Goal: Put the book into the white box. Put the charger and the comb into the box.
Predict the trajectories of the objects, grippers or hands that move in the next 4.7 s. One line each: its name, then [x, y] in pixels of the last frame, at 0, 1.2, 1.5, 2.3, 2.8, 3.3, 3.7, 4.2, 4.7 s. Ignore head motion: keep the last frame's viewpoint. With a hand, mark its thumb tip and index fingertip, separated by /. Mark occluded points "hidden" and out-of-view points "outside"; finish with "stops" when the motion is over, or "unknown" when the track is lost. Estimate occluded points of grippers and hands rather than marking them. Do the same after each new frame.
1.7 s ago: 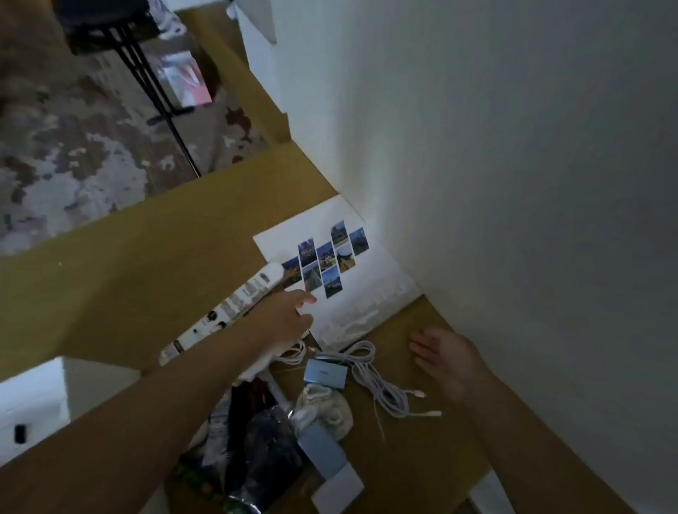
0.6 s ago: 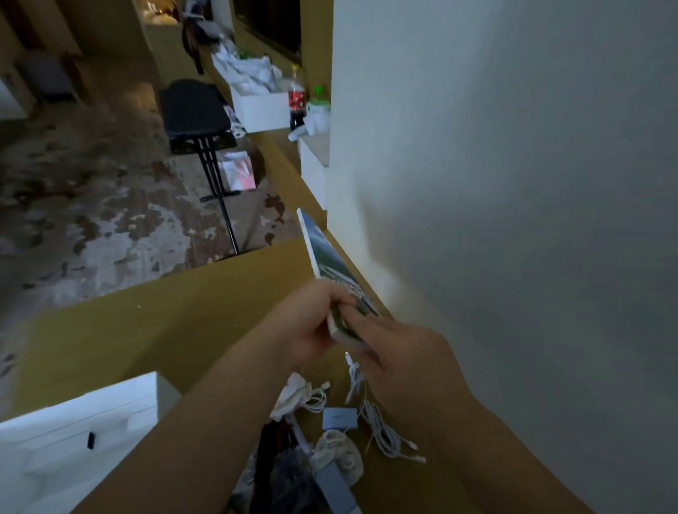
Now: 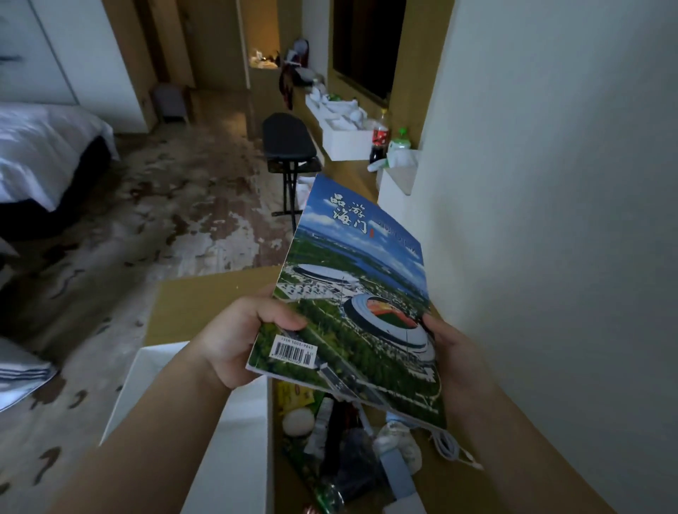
magazine with stadium cover: [355, 297] [194, 456] [192, 453] [197, 456] [194, 462] [197, 462] [196, 451] stops
left hand: [306, 342]/[336, 325] [109, 455]/[110, 443] [104, 450]/[113, 447] [116, 453]/[113, 439] [120, 464]/[113, 440] [119, 468]/[112, 443] [159, 446]/[153, 402] [323, 444]/[334, 419] [368, 480]/[373, 451]
right hand: [418, 318]/[394, 320] [219, 409]/[221, 393] [216, 402]/[217, 389] [222, 411]/[230, 398] [217, 449]/[248, 381] [219, 466]/[228, 422] [236, 423]/[228, 416] [394, 474]/[408, 453] [377, 510]/[419, 468]

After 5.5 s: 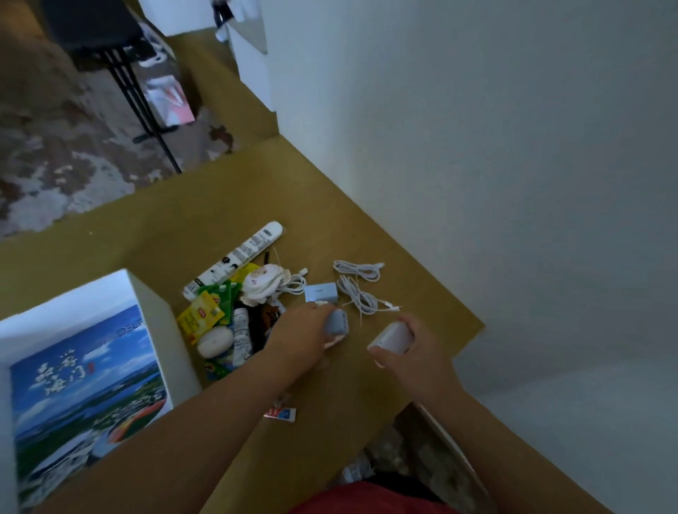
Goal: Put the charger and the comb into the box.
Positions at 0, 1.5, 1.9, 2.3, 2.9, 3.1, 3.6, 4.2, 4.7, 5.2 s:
white charger block: [391, 340] [75, 472] outside outside outside stops
blue-grey charger block: [335, 322] hidden outside outside stops
black comb: hidden hidden hidden hidden hidden hidden [264, 329] [292, 313] [328, 306] [237, 279]
black adapter in clear plastic bag: [276, 361] [276, 361] [276, 361] [276, 361] [276, 361] [276, 361] [276, 361] [291, 360] [298, 346] [185, 333]
left hand: [333, 334]/[334, 300] outside/[6, 475] outside outside [123, 347]/[112, 316] [176, 326]/[141, 297] [170, 337]/[137, 296] [276, 353]/[270, 340] [304, 365]/[286, 328] [165, 321]/[190, 316]
right hand: [368, 343]/[393, 307] [69, 507]/[63, 447] outside/[10, 508] outside/[8, 509] [201, 313]/[192, 317] [237, 348]/[235, 350] [258, 354]/[275, 321] [316, 341]/[312, 330] [353, 339]/[346, 323] [257, 305]/[248, 301]

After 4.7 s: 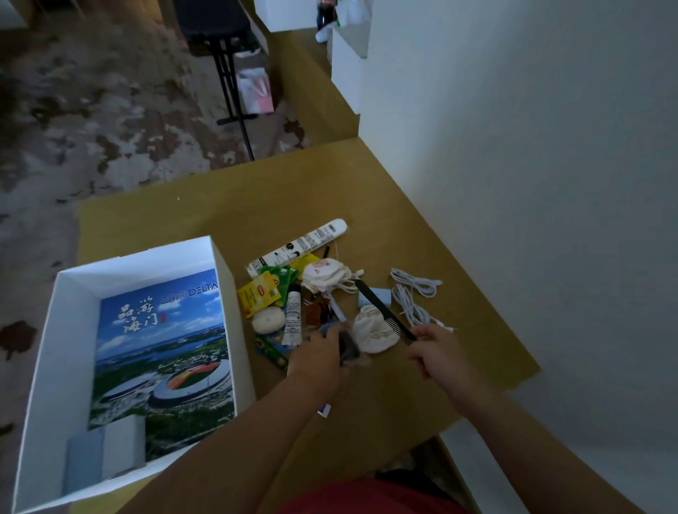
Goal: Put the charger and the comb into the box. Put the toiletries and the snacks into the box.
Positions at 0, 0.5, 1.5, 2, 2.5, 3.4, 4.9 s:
black comb: [386, 312] [308, 267] [154, 322] [130, 318] [135, 321] [154, 308] [158, 327]
black adapter in clear plastic bag: [343, 343] [250, 309] [135, 378] stops
left hand: [347, 363]/[335, 323] [250, 291]/[264, 292] [117, 365]/[87, 328] [138, 373]/[128, 339] [131, 365]/[123, 319] [152, 315]/[146, 305] [311, 332]/[315, 335]
right hand: [405, 350]/[400, 333] [324, 296]/[316, 290] [175, 331]/[171, 334] [175, 308]/[160, 308] [169, 297]/[151, 307] [173, 302]/[166, 306] [339, 345]/[335, 349]

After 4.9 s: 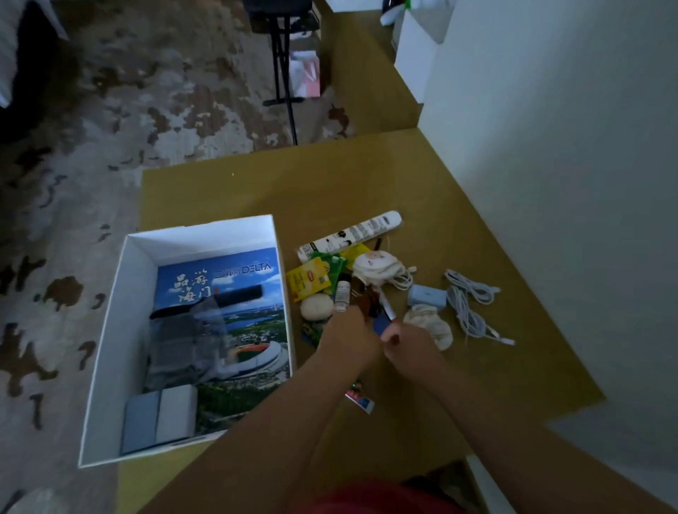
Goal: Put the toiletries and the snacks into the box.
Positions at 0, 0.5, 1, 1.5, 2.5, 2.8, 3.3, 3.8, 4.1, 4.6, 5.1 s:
crumpled white cloth: [428, 324] [416, 330] [404, 331] [413, 327] stops
green snack stick: [311, 335] [324, 333] [335, 324] [341, 317] [212, 276] [229, 284] [209, 290] stops
small white oval case: [317, 307] [317, 307] [317, 307] [306, 286] [277, 229] [243, 251] [213, 264] [175, 277] stops
left hand: [366, 326]/[369, 329] [346, 347]/[340, 336] [356, 353]/[349, 343] [350, 331]/[328, 301] [182, 281]/[207, 272] [204, 287]/[215, 280] [163, 273]/[182, 252] [119, 268]/[135, 273] [119, 267]/[135, 271] [126, 282]/[117, 248] [296, 282]/[310, 245]
right hand: [389, 342]/[384, 346] [405, 345]/[422, 311] [399, 350]/[410, 314] [327, 321]/[321, 298] [272, 246]/[276, 205] [241, 271]/[238, 234] [217, 275]/[220, 262] [188, 281]/[169, 270] [181, 282]/[166, 269] [195, 280]/[187, 268] [367, 296]/[360, 300]

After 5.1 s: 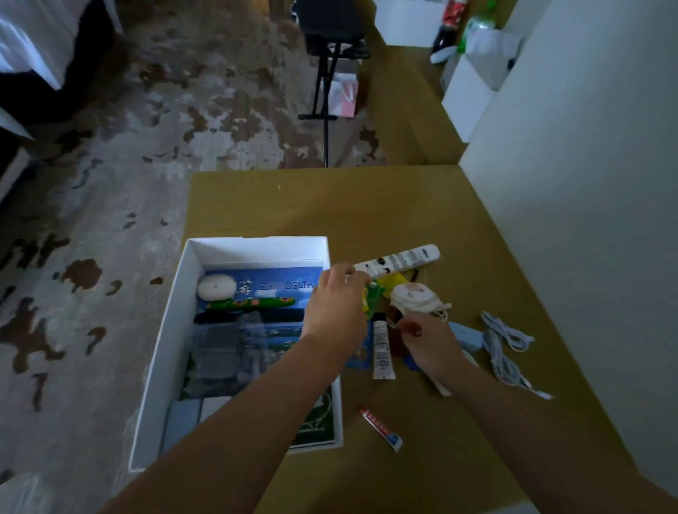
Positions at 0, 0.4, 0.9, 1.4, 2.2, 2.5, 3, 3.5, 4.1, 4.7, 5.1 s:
yellow and green tea packets: [373, 296] [373, 296] [356, 289] [379, 291] [369, 261] [373, 271] [420, 282] [430, 313] [322, 341] [272, 298] [255, 260]
left hand: [347, 308]/[364, 273] [378, 320]/[363, 293] [360, 315]/[353, 282] [379, 300]/[350, 275] [361, 246]/[358, 249] [371, 262]/[361, 257] [390, 258]/[396, 259] [402, 300]/[410, 309] [311, 333]/[324, 337] [210, 285]/[218, 306] [202, 278]/[189, 257]
right hand: [407, 329]/[398, 332] [390, 313]/[384, 315] [362, 286]/[365, 287] [381, 292]/[379, 289] [383, 268]/[388, 271] [445, 248]/[446, 246] [425, 284]/[415, 280] [441, 309]/[429, 304] [332, 327]/[326, 308] [282, 288]/[276, 298] [266, 256]/[264, 260]

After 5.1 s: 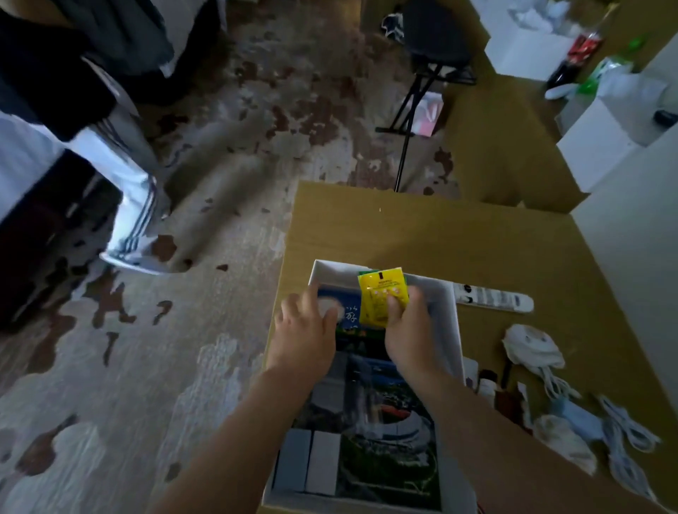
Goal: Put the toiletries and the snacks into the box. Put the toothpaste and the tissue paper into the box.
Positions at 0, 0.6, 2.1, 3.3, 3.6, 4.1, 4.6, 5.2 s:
yellow and green tea packets: [382, 296] [364, 302] stops
long white wrapped case: [487, 298] [487, 298] [487, 298] [451, 338] [441, 382] [440, 397] [434, 405] [412, 401]
left hand: [330, 305]/[316, 279] [337, 304]/[323, 277] [441, 283]/[433, 255] [446, 321]/[460, 327] [434, 383]/[440, 376] [429, 391]/[438, 382] [439, 387]/[434, 370] [434, 371]/[427, 348]
right hand: [390, 292]/[387, 295] [372, 300]/[381, 290] [500, 284]/[494, 273] [445, 303]/[438, 309] [441, 370]/[451, 357] [434, 359]/[436, 351] [551, 403]/[542, 410] [572, 440]/[558, 453]

